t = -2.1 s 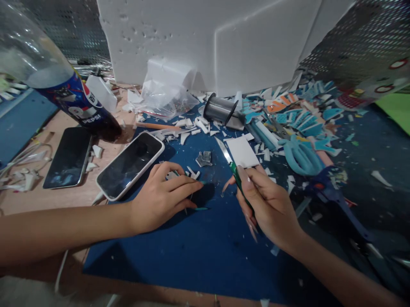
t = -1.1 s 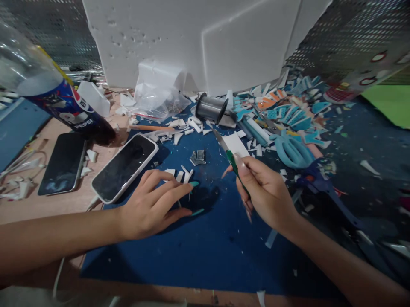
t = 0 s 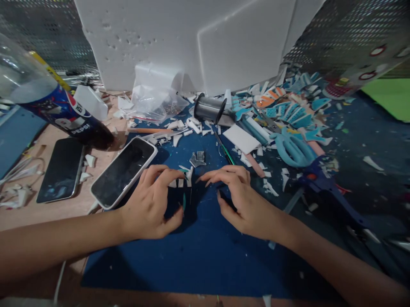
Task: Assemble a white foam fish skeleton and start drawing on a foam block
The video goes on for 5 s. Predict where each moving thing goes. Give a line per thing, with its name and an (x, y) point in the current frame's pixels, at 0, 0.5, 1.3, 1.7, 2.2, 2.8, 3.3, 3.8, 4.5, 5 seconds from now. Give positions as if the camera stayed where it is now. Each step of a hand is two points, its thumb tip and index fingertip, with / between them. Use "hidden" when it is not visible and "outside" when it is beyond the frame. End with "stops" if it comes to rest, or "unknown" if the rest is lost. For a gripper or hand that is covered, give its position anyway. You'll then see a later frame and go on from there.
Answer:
left hand: (179, 200)/(182, 177) (179, 198)/(183, 177) (172, 198)/(180, 182) (172, 198)/(179, 181) (169, 197)/(180, 189) (168, 198)/(181, 192) (169, 198)/(175, 177) (174, 192)/(174, 170) stops
right hand: (222, 195)/(209, 184) (217, 192)/(203, 181) (203, 181)/(200, 176) (208, 176)/(207, 172) (215, 179)/(213, 173) (209, 186)/(198, 174) (207, 189)/(200, 176) (200, 188)/(198, 172) (197, 190)/(200, 172) (198, 190)/(203, 173)

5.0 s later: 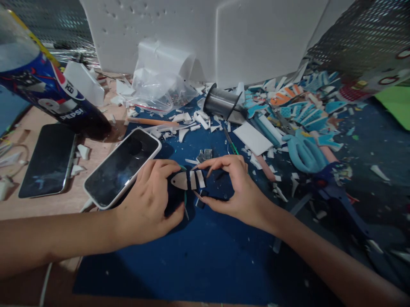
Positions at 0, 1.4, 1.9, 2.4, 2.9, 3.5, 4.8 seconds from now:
right hand: (204, 192)/(212, 175) (206, 193)/(214, 174) (206, 194)/(214, 174) (207, 194)/(215, 174) (207, 194)/(215, 173) (213, 194)/(223, 170) (212, 191)/(219, 171)

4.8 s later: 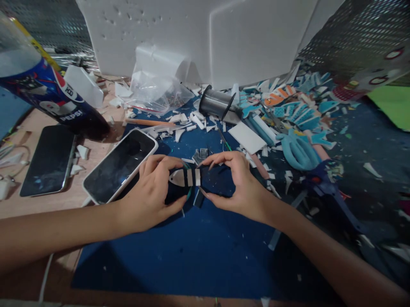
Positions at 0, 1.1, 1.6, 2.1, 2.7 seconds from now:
blue hot glue gun: (327, 187) (327, 187) (327, 187) (328, 192) (329, 198)
white foam fish segment: (190, 177) (187, 172) (186, 169) stops
white foam fish segment: (198, 177) (194, 170) (194, 169) (194, 169) hidden
left hand: (181, 189)/(182, 169) (181, 184)/(179, 166) (201, 210)/(214, 187) (193, 199)/(208, 193) (234, 176)/(253, 168)
right hand: (206, 188)/(213, 168) (212, 180)/(215, 162) (248, 163)/(249, 160) (284, 151)/(290, 144) (306, 193)/(320, 188)

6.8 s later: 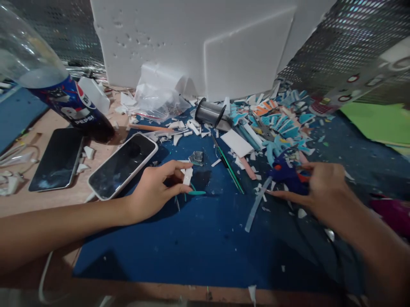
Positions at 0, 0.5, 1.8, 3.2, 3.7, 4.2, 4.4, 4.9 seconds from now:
white foam fish head: hidden hidden (175, 173) (175, 173) (175, 173) (179, 174) (179, 179) (174, 182)
white foam fish segment: hidden hidden (183, 170) (183, 170) (185, 171) (190, 173) (190, 176) (185, 180)
white foam fish segment: hidden hidden (190, 169) (190, 169) (192, 169) (196, 170) (196, 172) (192, 178)
wider white foam fish segment: (188, 177) (193, 188) (200, 185) stops
left hand: (194, 186)/(192, 168) (198, 205)/(202, 175) (193, 219)/(183, 211) (185, 183)/(184, 166) (183, 180)/(184, 165) (188, 184)/(187, 168) (188, 186)/(187, 169) (183, 191)/(185, 172)
right hand: (281, 193)/(297, 174) (210, 168)/(222, 194) (197, 171)/(213, 186) (207, 194)/(201, 174) (215, 175)/(208, 160) (207, 168)/(201, 155) (207, 169)/(210, 173) (206, 174)/(214, 187)

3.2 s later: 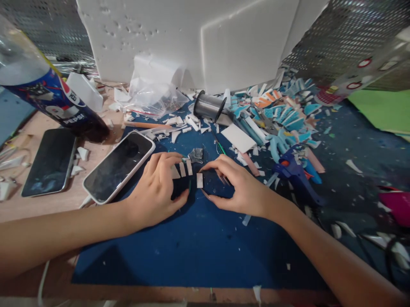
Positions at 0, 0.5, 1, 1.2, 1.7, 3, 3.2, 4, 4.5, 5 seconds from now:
white foam fish head: (175, 172) (175, 172) (178, 173) (178, 178) (173, 182) (178, 188) stops
white foam fish segment: (183, 169) (184, 170) (189, 173) (189, 175) (184, 180) (185, 185) stops
white foam fish segment: (190, 167) (192, 168) (196, 169) (195, 171) (192, 178) (192, 181) stops
left hand: (184, 183)/(183, 165) (182, 179)/(183, 164) (187, 183)/(185, 168) (187, 186)/(186, 169) (182, 191)/(184, 172) (182, 192)/(190, 180) stops
right hand: (207, 193)/(201, 172) (216, 173)/(208, 158) (207, 167)/(200, 152) (207, 167)/(210, 171) (206, 173)/(214, 186) (208, 175)/(219, 187) (208, 176)/(219, 188) (206, 176)/(216, 188) (208, 175)/(217, 188) (213, 173)/(219, 178)

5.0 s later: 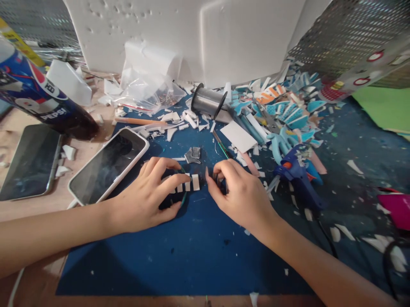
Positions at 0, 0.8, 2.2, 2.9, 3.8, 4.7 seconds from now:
white foam fish segment: (180, 188) (180, 188) (180, 188) (178, 180) stops
left hand: (176, 193)/(187, 181) (177, 194)/(181, 172) (169, 197)/(176, 170) (177, 195)/(180, 173) stops
right hand: (211, 175)/(216, 180) (203, 195)/(198, 167) (203, 196)/(198, 168) (204, 195)/(202, 168) (206, 192)/(204, 182) (205, 194)/(204, 180)

